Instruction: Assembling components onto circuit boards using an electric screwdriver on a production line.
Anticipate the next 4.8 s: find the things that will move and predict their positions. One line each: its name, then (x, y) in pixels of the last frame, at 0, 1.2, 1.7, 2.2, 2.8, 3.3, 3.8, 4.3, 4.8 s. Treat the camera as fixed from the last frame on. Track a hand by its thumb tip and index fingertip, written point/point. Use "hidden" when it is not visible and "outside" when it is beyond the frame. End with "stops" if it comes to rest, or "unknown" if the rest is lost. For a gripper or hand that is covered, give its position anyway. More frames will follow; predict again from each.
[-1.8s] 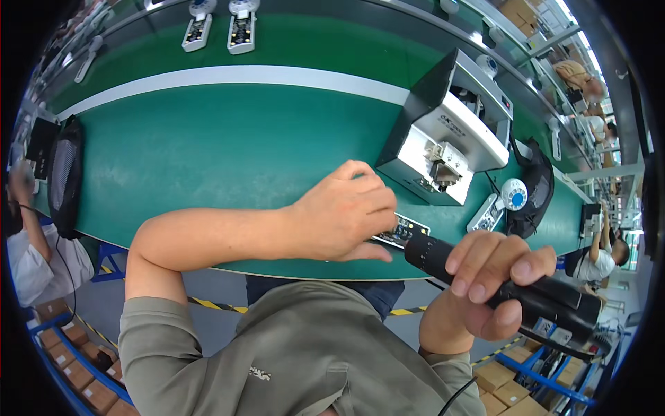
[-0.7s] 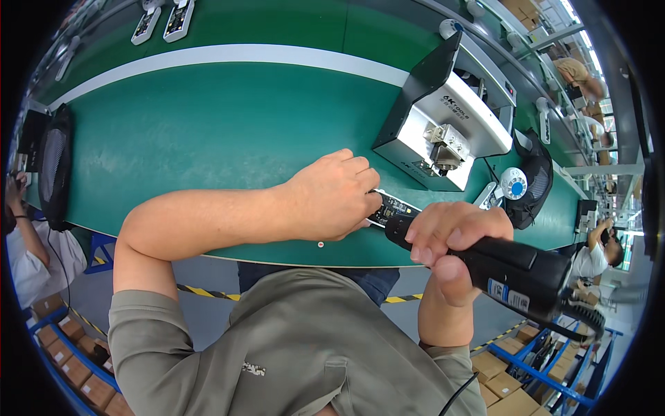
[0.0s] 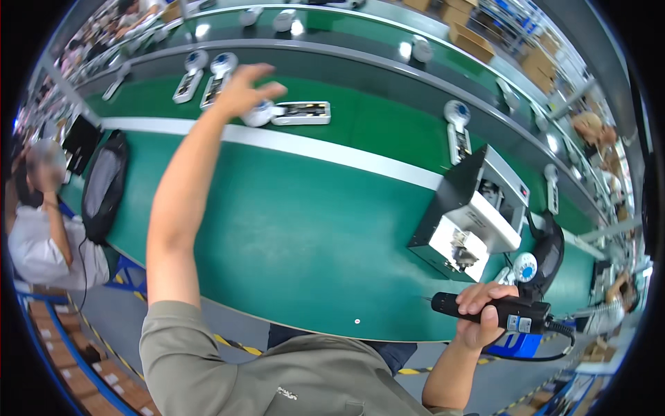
black electric screwdriver: (490, 310) (542, 301) (516, 317) (505, 307) (533, 308) (530, 290) (500, 324) (491, 333) (492, 331)
white handheld fan with exposed circuit board: (217, 81) (422, 313) (423, 309) (424, 309) (428, 304) stops
left hand: (275, 88)/(268, 69) (393, 312)/(415, 296) (400, 308)/(418, 286) (400, 310)/(419, 287) (404, 308)/(420, 283) (402, 307)/(418, 279) stops
right hand: (491, 308)/(496, 290) (530, 295)/(537, 277) (510, 325)/(519, 295) (494, 311)/(506, 284) (539, 309)/(553, 283) (523, 296)/(538, 266) (490, 335)/(503, 306) (479, 350)/(492, 324) (490, 347)/(504, 315)

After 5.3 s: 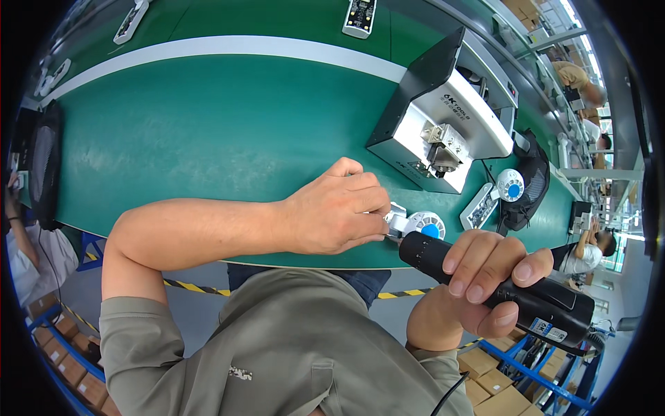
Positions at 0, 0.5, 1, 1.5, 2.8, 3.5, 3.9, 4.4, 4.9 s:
black electric screwdriver: (497, 282) (501, 300) (496, 287) (493, 280) (543, 219) (486, 217) (483, 213) (479, 207) (556, 238)
left hand: (376, 234)/(377, 226) (376, 235)/(375, 230) (360, 228)/(380, 197) (358, 229)/(378, 197) (344, 223)/(356, 189) (352, 225)/(360, 193) stops
right hand: (496, 318)/(528, 273) (500, 329)/(532, 287) (492, 308)/(516, 267) (487, 303)/(507, 262) (550, 223)/(562, 187) (477, 220)/(485, 170) (467, 217)/(487, 171) (458, 202)/(463, 171) (572, 241)/(587, 217)

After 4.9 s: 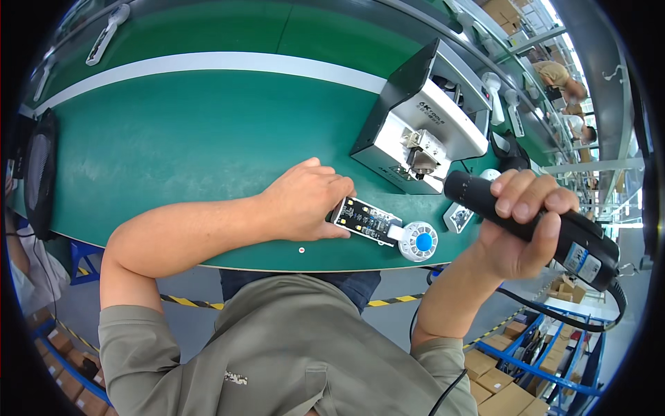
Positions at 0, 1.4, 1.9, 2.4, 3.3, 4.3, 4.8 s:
black electric screwdriver: (532, 220) (438, 252) (501, 232) (482, 219) (485, 221) (517, 285) (533, 332)
white handheld fan with exposed circuit board: (384, 228) (359, 217) (400, 245) (291, 205) (96, 43) stops
white handheld fan with exposed circuit board: (495, 96) (495, 96) (495, 96) (495, 96) (379, 34) (277, 86) (365, 233)
left hand: (339, 230)/(343, 199) (343, 230)/(342, 200) (351, 234)/(370, 199) (294, 184)/(302, 144) (364, 29)/(377, 21) (261, 96)/(264, 78) (344, 225)/(349, 213)
right hand: (548, 221)/(561, 198) (395, 271)/(415, 232) (495, 219)/(508, 203) (482, 204)/(486, 191) (477, 213)/(482, 198) (505, 395)/(509, 403) (536, 374)/(565, 339)

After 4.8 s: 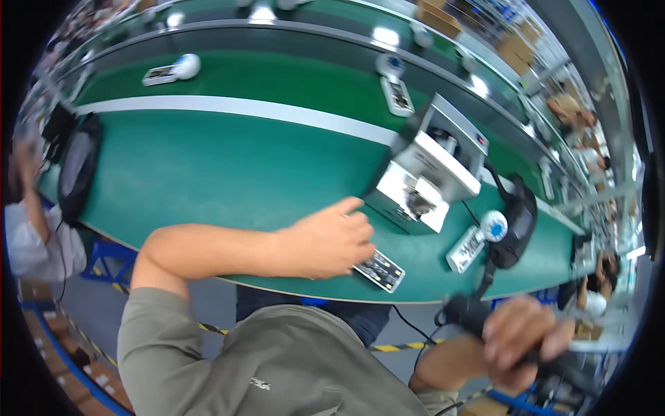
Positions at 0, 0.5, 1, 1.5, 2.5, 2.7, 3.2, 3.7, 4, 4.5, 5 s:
black electric screwdriver: (516, 340) (497, 218) (465, 236) (456, 233) (493, 218) (496, 233) (487, 257) (483, 245) (504, 229) (472, 239) (495, 222)
white handheld fan with exposed circuit board: (366, 262) (370, 242) (371, 239) (369, 236) (374, 235) (374, 236) (383, 234) (382, 230) (379, 237) (369, 238) (372, 237)
right hand: (524, 383)/(551, 344) (478, 213)/(495, 193) (440, 240)/(458, 210) (426, 242)/(444, 215) (480, 217)/(484, 185) (492, 236)/(495, 206) (482, 256)/(487, 233) (462, 244)/(476, 228) (498, 226)/(505, 204) (471, 244)/(471, 210) (498, 219)/(499, 192)

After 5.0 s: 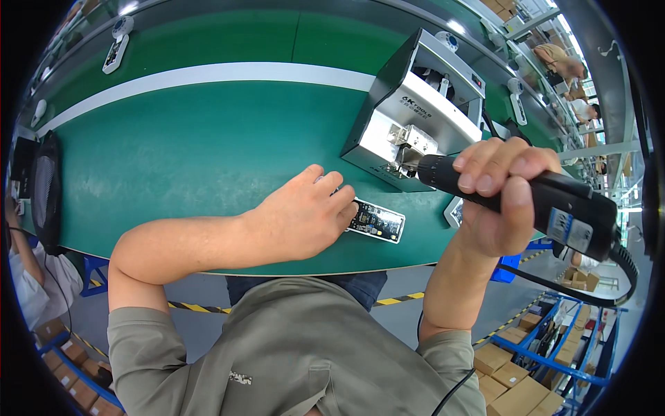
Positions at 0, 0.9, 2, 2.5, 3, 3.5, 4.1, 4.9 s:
black electric screwdriver: (516, 196) (458, 242) (508, 238) (495, 257) (488, 264) (491, 236) (479, 227) (524, 194)
white handheld fan with exposed circuit board: (359, 216) (347, 214) (355, 220) (371, 222) (368, 215) (196, 89) (84, 72) (84, 72)
white handheld fan with exposed circuit board: (447, 43) (447, 43) (447, 43) (447, 43) (447, 43) (447, 43) (241, 21) (353, 225)
left hand: (334, 218)/(342, 203) (336, 219)/(340, 206) (334, 219)/(341, 204) (331, 218)/(341, 203) (338, 217)/(340, 205) (187, 105)/(204, 75) (250, 23)/(255, 18) (333, 228)/(336, 217)
right hand: (519, 191)/(521, 157) (414, 258)/(435, 226) (502, 237)/(514, 207) (488, 262)/(498, 229) (475, 275)/(486, 247) (495, 237)/(499, 209) (479, 220)/(485, 197) (517, 201)/(513, 159)

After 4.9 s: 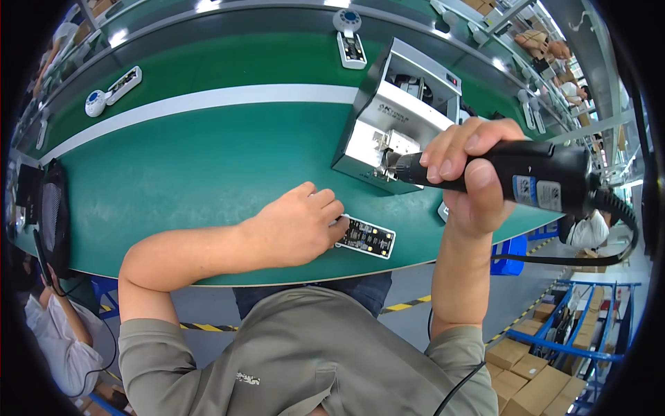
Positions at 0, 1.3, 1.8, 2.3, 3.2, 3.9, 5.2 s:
black electric screwdriver: (494, 172) (496, 177) (480, 199) (480, 210) (479, 225) (488, 206) (435, 234)
right hand: (487, 178)/(478, 142) (504, 177)/(510, 143) (474, 205)/(475, 166) unknown

